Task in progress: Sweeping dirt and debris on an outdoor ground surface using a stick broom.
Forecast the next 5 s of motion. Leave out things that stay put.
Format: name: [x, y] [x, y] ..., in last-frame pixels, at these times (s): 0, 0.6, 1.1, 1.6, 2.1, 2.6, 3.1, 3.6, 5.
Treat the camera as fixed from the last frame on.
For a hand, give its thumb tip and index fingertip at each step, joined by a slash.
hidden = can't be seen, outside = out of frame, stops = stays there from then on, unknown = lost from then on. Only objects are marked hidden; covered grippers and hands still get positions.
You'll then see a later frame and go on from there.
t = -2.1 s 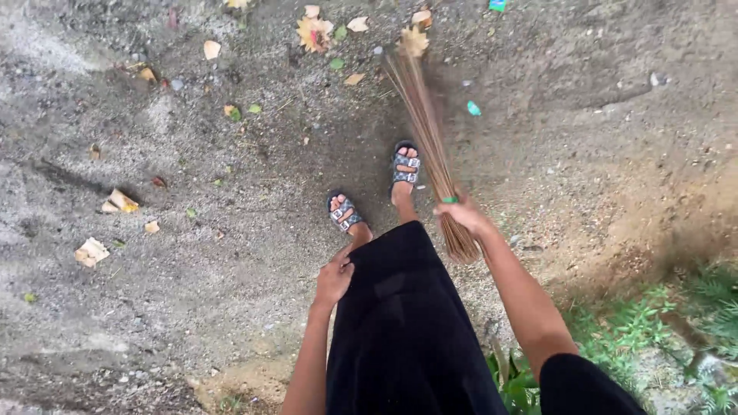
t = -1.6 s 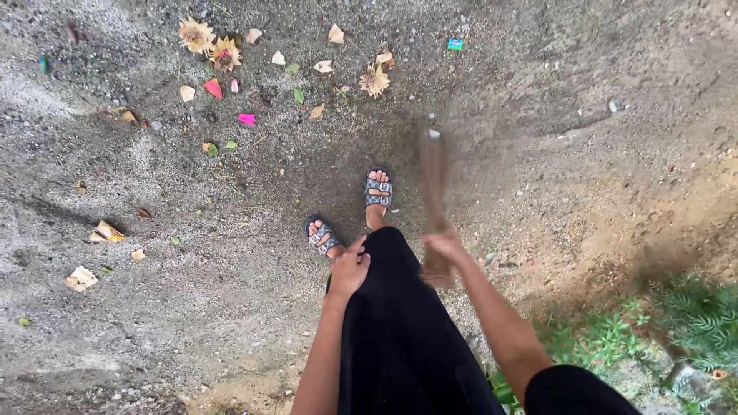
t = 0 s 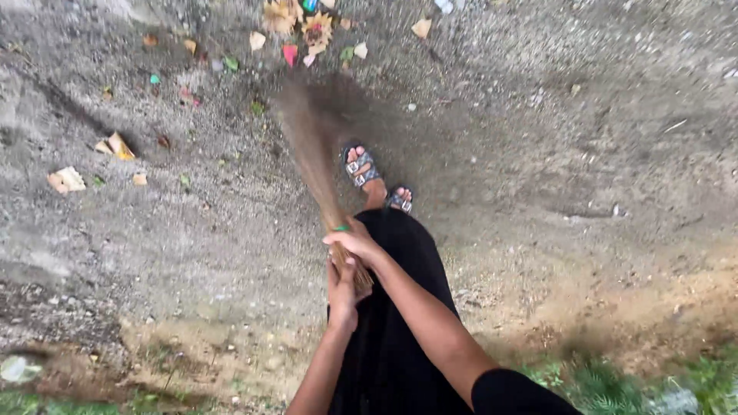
stick broom with green band: [323, 190] [621, 171] [405, 111] [606, 91] outside outside outside outside outside
left hand: [356, 264]/[343, 256] [424, 250]/[402, 218] [409, 229]/[398, 214] [463, 213]/[451, 189] [456, 185]/[450, 155] [386, 90]/[379, 64] [342, 2]/outside [286, 39]/[276, 14] outside
right hand: [331, 241]/[335, 230] [582, 206]/[590, 203] [424, 173]/[423, 167] [560, 135]/[556, 141] [480, 89]/[478, 66] [439, 26]/[433, 36] outside outside outside

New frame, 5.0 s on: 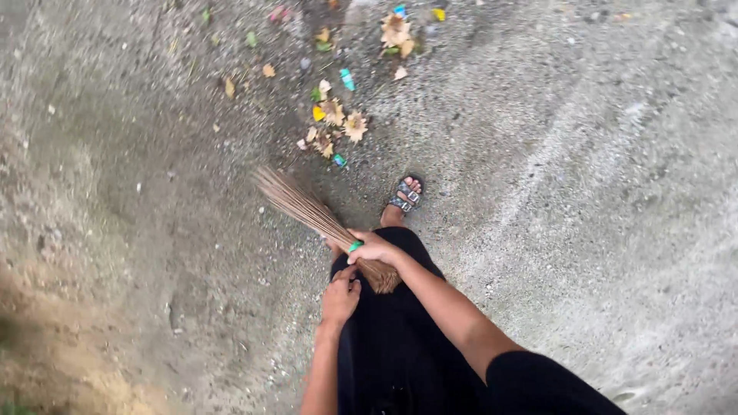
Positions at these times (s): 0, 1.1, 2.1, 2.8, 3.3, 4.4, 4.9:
stick broom with green band: [323, 224] [305, 146] [425, 29] outside [377, 9] [181, 40] outside
left hand: [357, 281]/[355, 264] [292, 283]/[288, 264] [355, 239]/[350, 221] [391, 199]/[389, 178] [343, 241]/[343, 225] [239, 230]/[238, 211] [205, 165]/[199, 146]
right hand: [354, 255]/[355, 228] [338, 179]/[344, 158] [451, 112]/[457, 77] [531, 26]/outside [398, 55]/[406, 46] [225, 103]/[235, 85] outside

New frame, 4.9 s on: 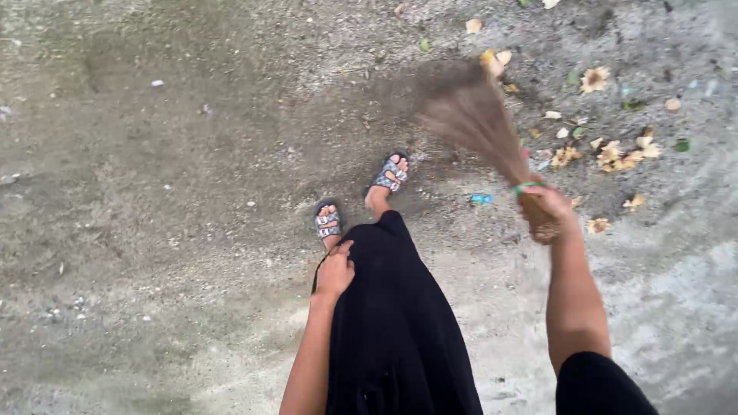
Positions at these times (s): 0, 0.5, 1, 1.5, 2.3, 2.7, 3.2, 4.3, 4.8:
stick broom with green band: [498, 148] [335, 151] [589, 104] [483, 141] [502, 14] outside [724, 152] [709, 115] [493, 180]
left hand: [348, 265]/[351, 243] [357, 247]/[359, 219] [331, 232]/[338, 212] [262, 178]/[273, 158] [364, 105]/[373, 89] [474, 84]/[488, 71] [501, 82]/[510, 79] outside [688, 21]/[668, 46]
right hand: [519, 192]/[518, 186] [370, 204]/[370, 168] [543, 153]/[557, 137] [482, 188]/[489, 174] [508, 81]/[505, 75] [671, 87]/[682, 73] [686, 154]/[701, 147] [710, 91]/[695, 82] [506, 160]/[500, 150]

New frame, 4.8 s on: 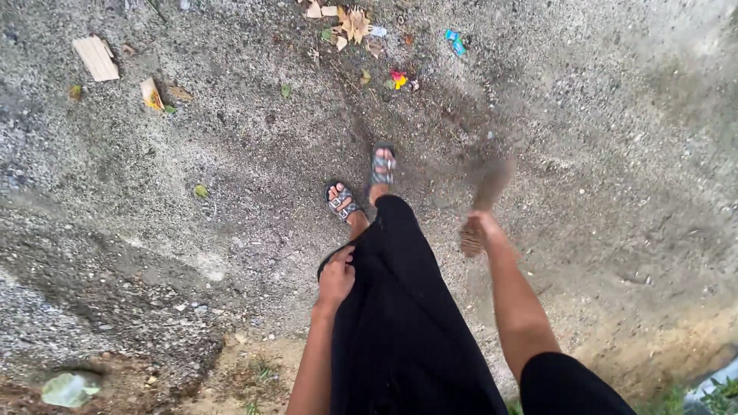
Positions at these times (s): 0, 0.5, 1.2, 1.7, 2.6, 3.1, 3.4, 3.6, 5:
stick broom with green band: [484, 205] [368, 67] [343, 9] [479, 47] outside outside [691, 75] [649, 37] outside
left hand: [346, 265]/[351, 246] [351, 229]/[354, 208] [345, 195]/[349, 172] [331, 107]/[342, 83] [330, 55]/[340, 31] [502, 30]/[512, 15] [561, 44]/[570, 33] [553, 25]/[558, 15] outside
right hand: [465, 212]/[461, 219] [399, 153]/[405, 126] [370, 87]/[363, 79] [452, 67]/[449, 78] outside/[457, 2] [585, 9]/[581, 9] [661, 87]/[662, 89] [620, 75]/[617, 80] outside

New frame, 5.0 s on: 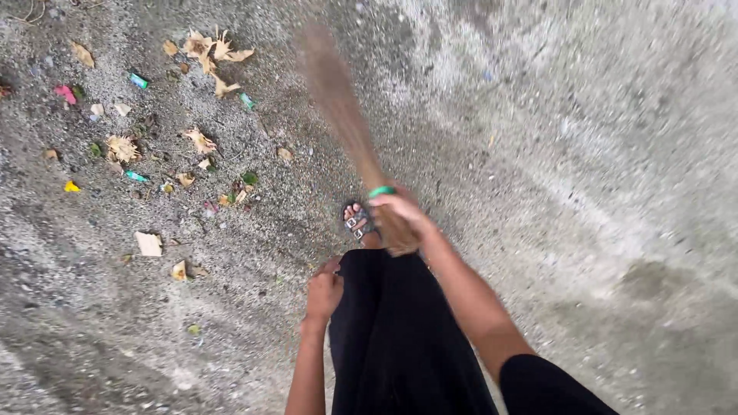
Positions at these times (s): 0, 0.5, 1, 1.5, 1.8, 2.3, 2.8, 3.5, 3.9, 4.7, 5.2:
stick broom with green band: [360, 144] [404, 73] [351, 48] [288, 13] [291, 58] [264, 66] [374, 179] [336, 188] [302, 164] [264, 168] [327, 230]
left hand: [336, 276]/[336, 260] [362, 201]/[359, 186] [386, 108]/[379, 100] [354, 96]/[346, 94] [368, 102]/[360, 100] [363, 91]/[359, 87] [398, 140]/[397, 144] [378, 155]/[374, 154] [324, 134]/[327, 129] [285, 151]/[289, 149] [316, 202]/[317, 197]
right hand: [373, 197]/[374, 193] [393, 80]/[388, 89] [376, 64]/[372, 59] [311, 4]/outside [322, 57]/[307, 47] [286, 52]/[271, 47] [399, 159]/[379, 156] [370, 171]/[368, 167] [319, 155]/[317, 149] [281, 154]/[278, 147] [330, 208]/[323, 202]

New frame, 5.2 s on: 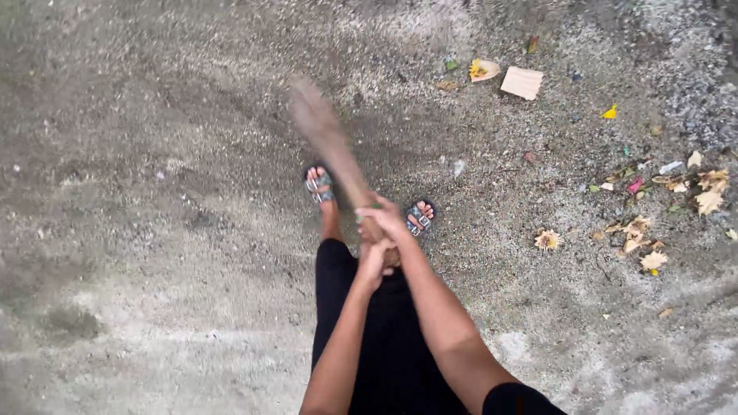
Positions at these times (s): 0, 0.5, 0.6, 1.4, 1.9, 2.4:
stick broom with green band: [343, 173] [389, 68] [262, 22] outside outside [592, 60]
left hand: [398, 244]/[399, 245] [331, 170]/[337, 164] [271, 142]/[275, 136] [288, 33]/[291, 34] [488, 40]/[490, 21] [562, 116]/[548, 124]
right hand: [365, 211]/[375, 192] [346, 119]/[362, 112] [263, 99]/[290, 83] outside [501, 20]/[494, 20] [543, 89]/[538, 100]

